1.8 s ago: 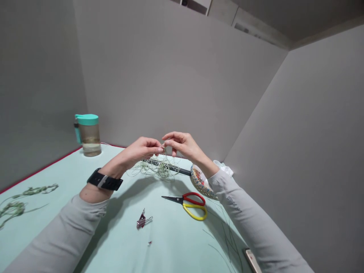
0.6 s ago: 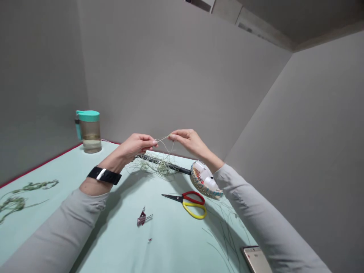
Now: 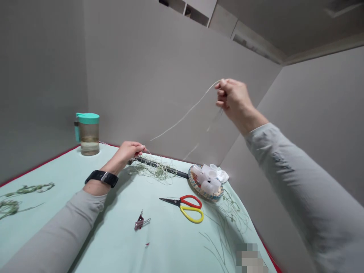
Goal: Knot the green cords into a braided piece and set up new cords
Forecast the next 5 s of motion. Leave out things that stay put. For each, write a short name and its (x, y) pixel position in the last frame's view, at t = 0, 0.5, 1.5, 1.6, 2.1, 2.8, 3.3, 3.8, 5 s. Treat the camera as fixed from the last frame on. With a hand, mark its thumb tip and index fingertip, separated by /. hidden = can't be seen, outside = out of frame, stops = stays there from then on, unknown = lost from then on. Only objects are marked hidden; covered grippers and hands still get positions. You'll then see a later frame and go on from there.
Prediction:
thin green cord: (191, 111) (194, 122) (193, 175) (195, 176) (197, 183) outside outside outside outside
left hand: (149, 146)/(147, 145) (169, 138)/(168, 140) (177, 165)/(163, 181) (176, 165)/(160, 187) (195, 183)/(173, 200) outside outside outside (6, 269)/outside
right hand: (217, 82)/(217, 88) (195, 109)/(199, 120) (214, 182)/(210, 166) (218, 182)/(213, 168) (187, 197)/(191, 200) outside outside outside outside

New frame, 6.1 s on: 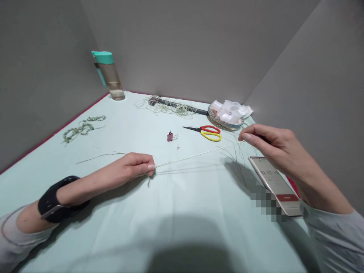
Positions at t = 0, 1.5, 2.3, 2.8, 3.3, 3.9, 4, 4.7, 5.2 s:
thin green cord: (185, 159) (138, 164) (182, 177) (182, 181) (185, 179) (182, 178) stops
left hand: (158, 166)/(148, 178) (76, 144)/(68, 153) (180, 175)/(178, 182) (183, 180)/(179, 190) (184, 175)/(171, 188) (184, 173)/(177, 189) (184, 172)/(176, 190) (185, 173)/(179, 188) (183, 172)/(178, 185)
right hand: (244, 134)/(243, 144) (189, 172)/(193, 185) (191, 183)/(182, 172) (189, 177)/(183, 178) (192, 172)/(189, 176) (187, 178)/(187, 187) (188, 178)/(187, 187) (180, 179)/(182, 186) (185, 178)/(186, 188)

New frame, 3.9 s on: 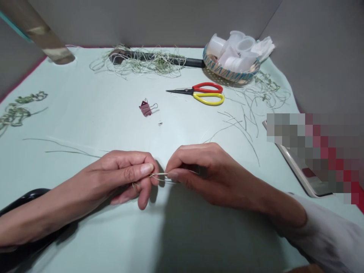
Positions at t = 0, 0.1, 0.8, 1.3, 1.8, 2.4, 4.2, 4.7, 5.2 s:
thin green cord: (161, 175) (161, 174) (158, 175) (158, 174) (161, 175) (161, 177) hidden (221, 135) (136, 151)
left hand: (163, 166)/(154, 194) (162, 165)/(152, 195) (165, 167)/(158, 189) (161, 165)/(157, 184) (161, 171)/(158, 185) (164, 179)/(153, 188) unknown
right hand: (168, 173)/(171, 186) (171, 172)/(171, 185) (157, 178)/(162, 186) (165, 173)/(170, 188) (172, 172)/(170, 184) (173, 175)/(174, 189) unknown

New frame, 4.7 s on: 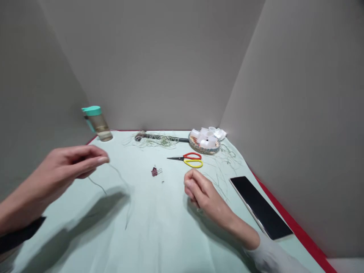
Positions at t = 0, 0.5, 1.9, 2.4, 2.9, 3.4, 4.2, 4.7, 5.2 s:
thin green cord: (184, 191) (153, 199) (174, 213) (176, 214) (177, 213) (172, 189) (155, 186) (162, 176) (155, 180)
thin green cord: hidden (141, 220) (174, 210) (114, 149) (114, 166) stops
right hand: (183, 172)/(189, 182) (147, 186)/(159, 205) (171, 191)/(179, 208) (172, 190)/(179, 204) (171, 189)/(178, 204) (154, 157)/(151, 158) (139, 134)/(137, 132) (147, 141)/(143, 135) (142, 149)/(136, 141)

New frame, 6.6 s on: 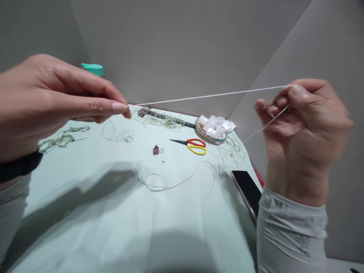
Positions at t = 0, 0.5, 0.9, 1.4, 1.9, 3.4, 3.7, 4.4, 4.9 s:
thin green cord: (208, 96) (157, 102) (158, 126) (159, 158) (145, 154) (140, 130) (134, 136) (147, 154) (144, 157)
thin green cord: (159, 181) (159, 181) (152, 182) (168, 167) (187, 169) (204, 179) (181, 104) (184, 135) (175, 158)
right hand: (287, 95)/(288, 104) (239, 115)/(237, 118) (163, 176)/(164, 185) (169, 147)/(170, 147) (183, 132)/(189, 135) unknown

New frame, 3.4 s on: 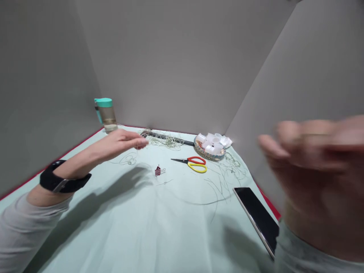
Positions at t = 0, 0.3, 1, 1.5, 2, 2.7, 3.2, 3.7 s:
thin green cord: (146, 155) (143, 165) (153, 179) (151, 182) (149, 182) (158, 182) (154, 177) (160, 180)
thin green cord: (199, 203) (180, 149) (184, 167) (178, 184) (184, 174) (201, 162) (201, 158) (199, 179)
left hand: (150, 143)/(146, 151) (155, 146)/(156, 150) (169, 159)/(173, 127) (168, 153)/(171, 121) (169, 159)/(174, 124) (164, 152)/(172, 123) (167, 144)/(164, 128) (180, 156)/(172, 148)
right hand: (313, 131)/(315, 151) (160, 151)/(163, 166) (177, 140)/(175, 148) (163, 158)/(166, 171) (175, 147)/(172, 155) (164, 160)/(160, 173) (175, 146)/(172, 158) (169, 180)/(183, 193)

